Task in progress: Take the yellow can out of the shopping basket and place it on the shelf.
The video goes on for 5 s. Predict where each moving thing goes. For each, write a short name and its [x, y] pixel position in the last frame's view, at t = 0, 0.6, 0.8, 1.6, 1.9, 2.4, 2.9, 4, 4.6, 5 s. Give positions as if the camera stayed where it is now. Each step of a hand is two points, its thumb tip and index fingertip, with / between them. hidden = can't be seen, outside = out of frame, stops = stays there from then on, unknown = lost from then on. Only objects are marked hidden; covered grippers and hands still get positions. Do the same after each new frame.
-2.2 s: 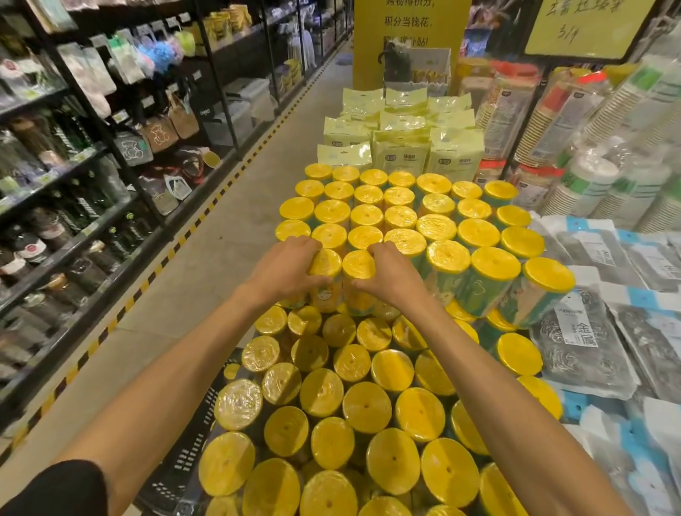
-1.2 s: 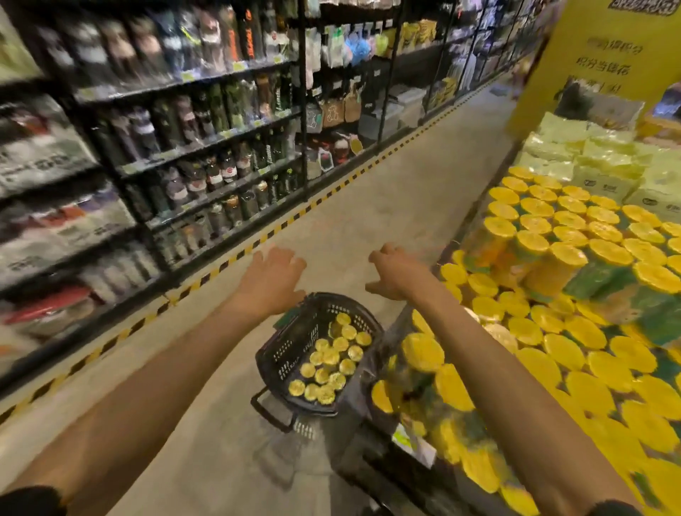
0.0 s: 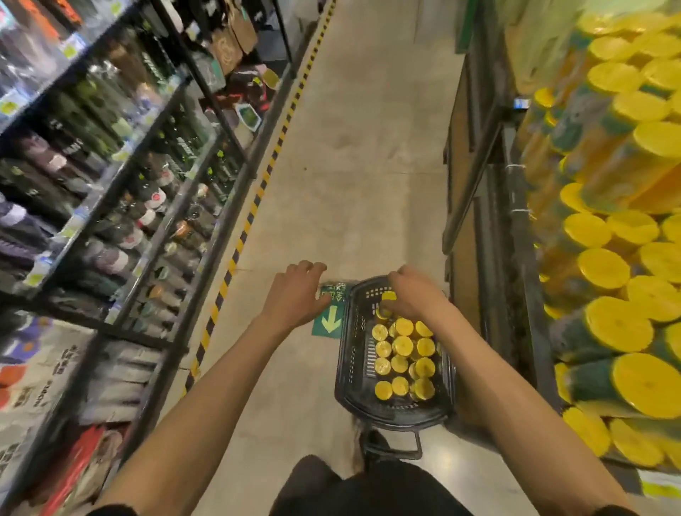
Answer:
yellow-lidded can: hidden [385, 292] [385, 292] [385, 292] [391, 301] [389, 306] [388, 299] [333, 202] [353, 396] outside
yellow-lidded can: hidden [401, 342] [401, 342] [401, 342] [402, 342] [401, 343] [400, 349] [381, 330] outside outside
left hand: [330, 292]/[323, 264] [356, 280]/[365, 267] [358, 281]/[367, 272] [381, 300]/[387, 292] [386, 307]/[396, 296] [382, 312]/[392, 296] [384, 314]/[389, 293] [359, 231]/[384, 201] [405, 397]/[476, 336] outside/[599, 512]
right hand: [382, 303]/[392, 283] [399, 323]/[417, 322] [393, 327]/[411, 333] [394, 343]/[409, 347] [394, 344]/[411, 347] [391, 341]/[411, 346] [391, 344]/[413, 355] [378, 317]/[425, 357] outside outside

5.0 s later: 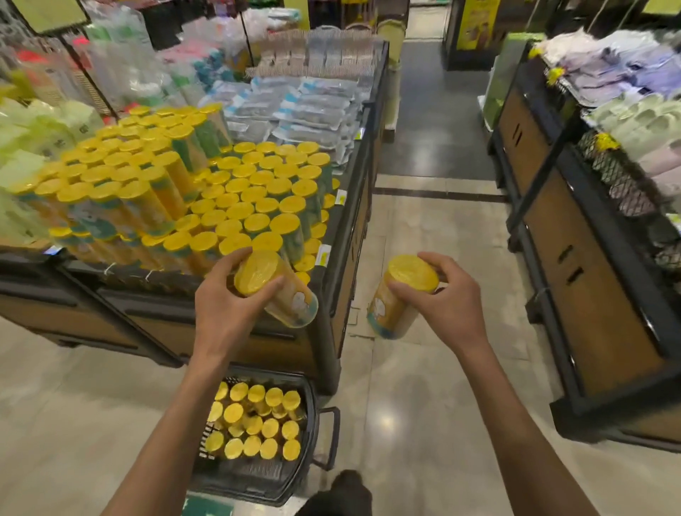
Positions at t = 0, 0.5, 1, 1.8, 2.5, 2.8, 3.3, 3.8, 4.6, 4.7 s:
yellow-lidded can: [275, 287] [315, 212] [317, 156] [248, 132] [194, 147] [187, 154] [188, 160] stops
yellow-lidded can: [402, 295] [406, 208] [371, 146] [284, 117] [215, 137] [204, 148] [203, 151] [203, 152] [197, 148] [197, 148]
left hand: [280, 279]/[253, 248] [314, 198]/[288, 185] [324, 140]/[295, 136] [255, 118]/[228, 114] [204, 131]/[172, 128] [198, 138]/[166, 135] [199, 144]/[167, 141] [203, 144]/[169, 138] [210, 150]/[186, 153] [223, 160]/[198, 159]
right hand: [393, 284]/[418, 253] [399, 195]/[413, 172] [367, 134]/[368, 121] [284, 103]/[272, 94] [214, 123]/[199, 114] [203, 135]/[189, 126] [201, 139]/[189, 127] [203, 140]/[191, 128] [228, 134]/[212, 126] [238, 141]/[218, 133]

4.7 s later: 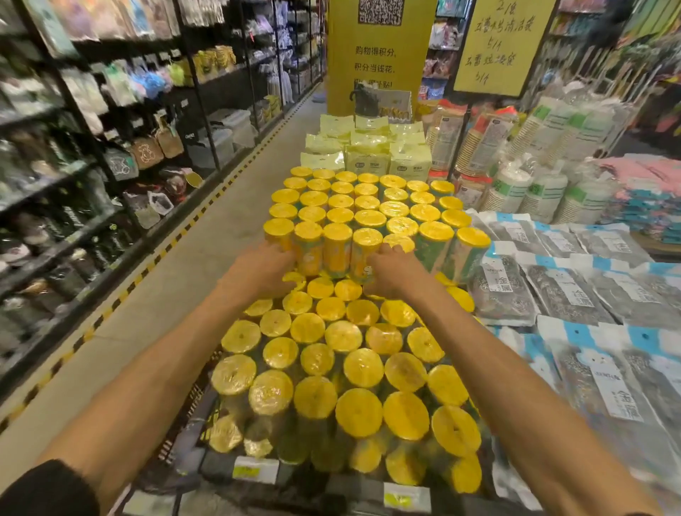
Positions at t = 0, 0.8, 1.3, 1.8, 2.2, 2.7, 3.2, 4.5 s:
yellow-lidded can: hidden hidden hidden hidden [200, 383] [200, 383] [208, 388] [158, 368]
yellow-lidded can: hidden hidden hidden hidden hidden [177, 416] [205, 441] [139, 421]
left hand: [299, 282]/[295, 258] [52, 449]/[48, 425] outside [56, 403]/[69, 386] [105, 368]/[120, 357] [158, 372]/[163, 373] [200, 389]/[213, 380] [147, 378]/[175, 361]
right hand: [363, 288]/[372, 261] [156, 404]/[166, 367] [93, 437]/[120, 416] [122, 403]/[152, 386] [136, 396]/[160, 389] [167, 418]/[184, 429] [196, 441]/[214, 449] [128, 410]/[150, 431]

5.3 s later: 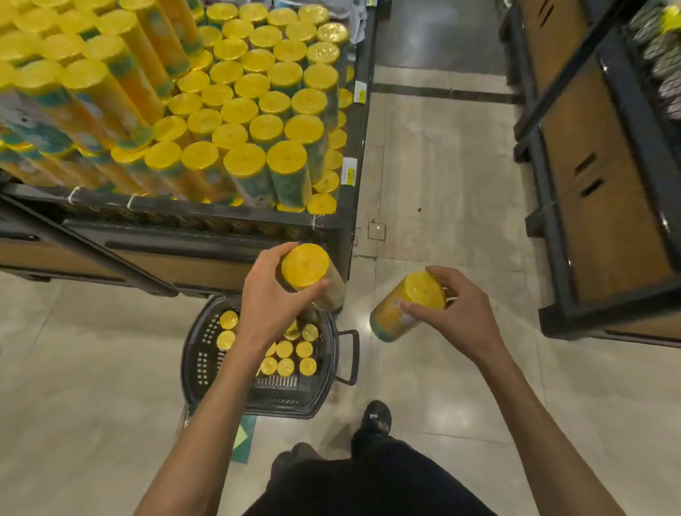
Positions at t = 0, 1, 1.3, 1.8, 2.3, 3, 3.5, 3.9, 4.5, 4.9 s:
yellow-lidded can: [313, 276] [415, 55] [409, 12] outside outside outside outside outside outside outside
yellow-lidded can: [408, 305] [489, 70] [467, 26] outside outside outside [196, 3] [194, 7] [194, 1] outside
left hand: [328, 283]/[298, 244] [439, 39]/[406, 14] outside outside outside outside outside outside outside outside
right hand: [404, 305]/[424, 268] [494, 50]/[506, 21] [474, 1]/outside outside outside outside outside outside outside outside

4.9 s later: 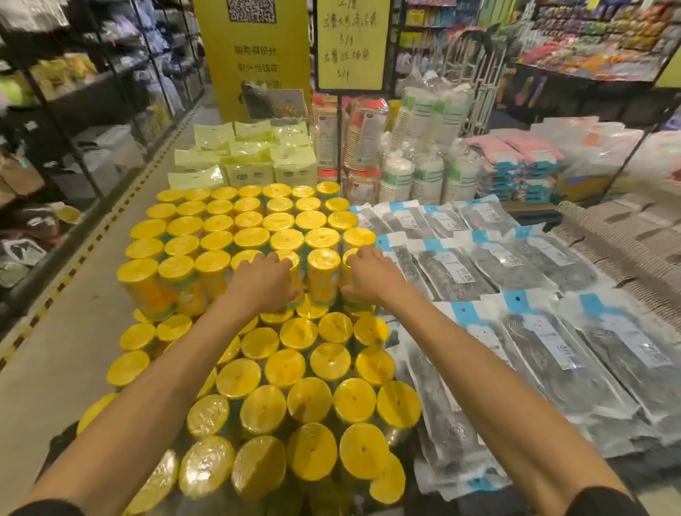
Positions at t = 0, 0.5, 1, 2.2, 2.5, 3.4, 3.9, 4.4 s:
yellow-lidded can: hidden hidden hidden hidden hidden [90, 433] [135, 442] [119, 442]
yellow-lidded can: hidden hidden hidden hidden hidden [94, 491] [139, 506] [121, 509]
left hand: [301, 289]/[288, 263] [181, 427]/[156, 393] outside outside outside [72, 437]/[91, 424] [126, 457]/[144, 433] [114, 454]/[129, 429]
right hand: [344, 286]/[353, 264] [260, 390]/[258, 350] outside/[30, 507] outside outside [83, 500]/[105, 504] [132, 502]/outside [113, 505]/outside

